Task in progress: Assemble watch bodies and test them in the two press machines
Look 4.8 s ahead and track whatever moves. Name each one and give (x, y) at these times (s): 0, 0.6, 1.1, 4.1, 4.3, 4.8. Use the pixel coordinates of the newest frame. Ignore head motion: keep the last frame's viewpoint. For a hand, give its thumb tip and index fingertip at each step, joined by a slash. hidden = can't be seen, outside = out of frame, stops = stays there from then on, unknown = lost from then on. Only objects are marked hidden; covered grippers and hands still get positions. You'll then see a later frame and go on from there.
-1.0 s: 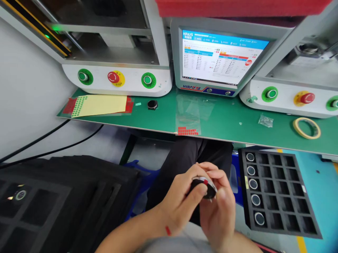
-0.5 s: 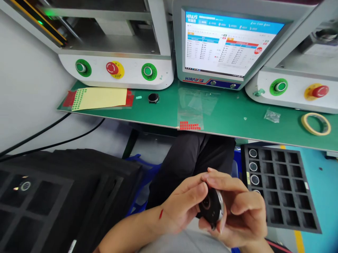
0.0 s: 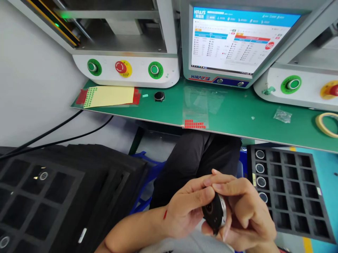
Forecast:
round black and silver watch body: (214, 211) (215, 158) (233, 118) hidden (234, 118) (234, 118)
round black and silver watch body: hidden hidden hidden outside outside (171, 196)
small red sticker: (165, 214) (170, 171) (184, 162) hidden (159, 229) (190, 157)
left hand: (215, 185)/(231, 200) (205, 143)/(214, 156) (189, 142)/(189, 155) outside unknown
right hand: (210, 225)/(234, 229) (213, 165)/(239, 168) (230, 119)/(232, 118) unknown

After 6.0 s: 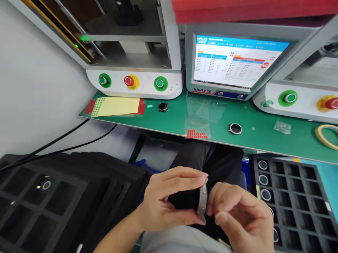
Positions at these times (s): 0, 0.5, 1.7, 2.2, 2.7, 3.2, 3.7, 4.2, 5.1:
round black and silver watch body: (202, 200) (205, 198) (196, 178) (188, 175) (192, 178) (204, 188) (213, 195) (207, 195) (213, 212)
small red sticker: (217, 212) (210, 207) hidden hidden hidden (207, 187) (209, 190) (211, 193) hidden
left hand: (208, 231)/(207, 181) (207, 222)/(211, 181) (194, 194)/(200, 160) (187, 163)/(191, 176) (193, 170)/(198, 180) (205, 189)/(213, 189) (214, 205)/(226, 187) (211, 196)/(220, 196) (210, 183)/(221, 203)
right hand: (213, 212)/(219, 220) (209, 205)/(214, 216) (226, 186)/(225, 192) (242, 180)/(240, 193) (221, 180)/(221, 188) (209, 188)/(206, 177) (215, 196)/(214, 191) (222, 197)/(211, 183) (210, 232)/(234, 209)

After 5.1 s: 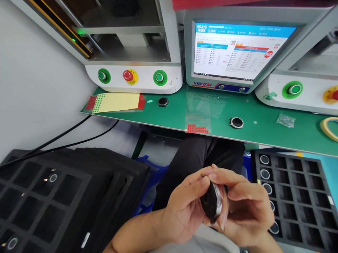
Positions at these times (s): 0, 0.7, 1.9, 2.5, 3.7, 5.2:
round black and silver watch body: (212, 202) (213, 198) (206, 115) stops
left hand: (209, 173)/(219, 193) (208, 177)/(221, 185) (201, 115)/(200, 115) (201, 110)/(198, 110) (196, 111)/(197, 113) unknown
right hand: (209, 221)/(232, 198) (210, 219)/(237, 188) (204, 116)/(204, 109) (227, 122)/(230, 116) outside unknown

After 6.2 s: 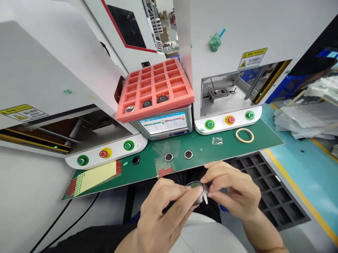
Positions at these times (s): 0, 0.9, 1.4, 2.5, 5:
round black and silver watch body: (196, 193) (197, 193) (196, 192) (168, 161) (179, 97)
left hand: (190, 199)/(200, 192) (186, 197)/(198, 189) (186, 197)/(196, 191) (167, 164)/(167, 154) (102, 117)/(100, 115)
right hand: (208, 193)/(209, 195) (212, 193)/(207, 198) (210, 192)/(206, 192) (165, 216)/(177, 202) unknown

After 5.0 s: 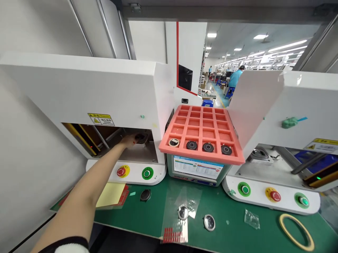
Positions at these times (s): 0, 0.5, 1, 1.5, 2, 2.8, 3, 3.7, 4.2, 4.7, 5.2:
round black and silver watch body: (209, 223) (209, 223) (209, 223) (209, 223) (209, 223) (209, 223) (209, 223) (209, 223) (209, 222) (208, 222) (227, 225)
round black and silver watch body: (183, 212) (183, 212) (183, 212) (183, 212) (183, 212) (183, 212) (183, 212) (183, 212) (183, 212) (182, 211) (133, 142)
round watch body with lit display: (139, 138) (139, 137) (151, 179) outside outside outside outside (185, 224) (159, 213) stops
left hand: (143, 136)/(142, 133) (144, 132)/(143, 129) (153, 184)/(156, 172) outside outside outside outside (188, 238)/(189, 229) (162, 219)/(162, 215) (187, 214)/(187, 207) (134, 144)/(131, 140)

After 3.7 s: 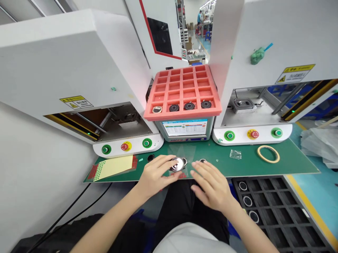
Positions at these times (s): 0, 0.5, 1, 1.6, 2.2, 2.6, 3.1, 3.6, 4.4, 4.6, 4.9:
round black and silver watch body: (203, 162) (202, 163) (201, 164) (214, 162) (244, 158) (244, 103) (243, 102) (240, 102) (239, 105) stops
round black and silver watch body: (184, 161) (184, 161) (181, 162) (123, 121) hidden hidden hidden (129, 118) stops
round watch body with lit display: (177, 164) (164, 167) (163, 167) (163, 167) (163, 167) (163, 167) (163, 167) (163, 167) (164, 167) (166, 167) (167, 160)
left hand: (177, 169)/(176, 164) (165, 169)/(165, 167) (184, 162)/(183, 158) (124, 122)/(120, 119) unknown
right hand: (195, 183)/(191, 173) (199, 165)/(200, 158) (201, 165)/(200, 158) (214, 166)/(214, 158) (242, 161)/(242, 150) (242, 100)/(244, 98) (241, 97)/(241, 98) (236, 104)/(238, 101) (188, 144)/(191, 142) (187, 151)/(190, 150) (191, 183)/(195, 193)

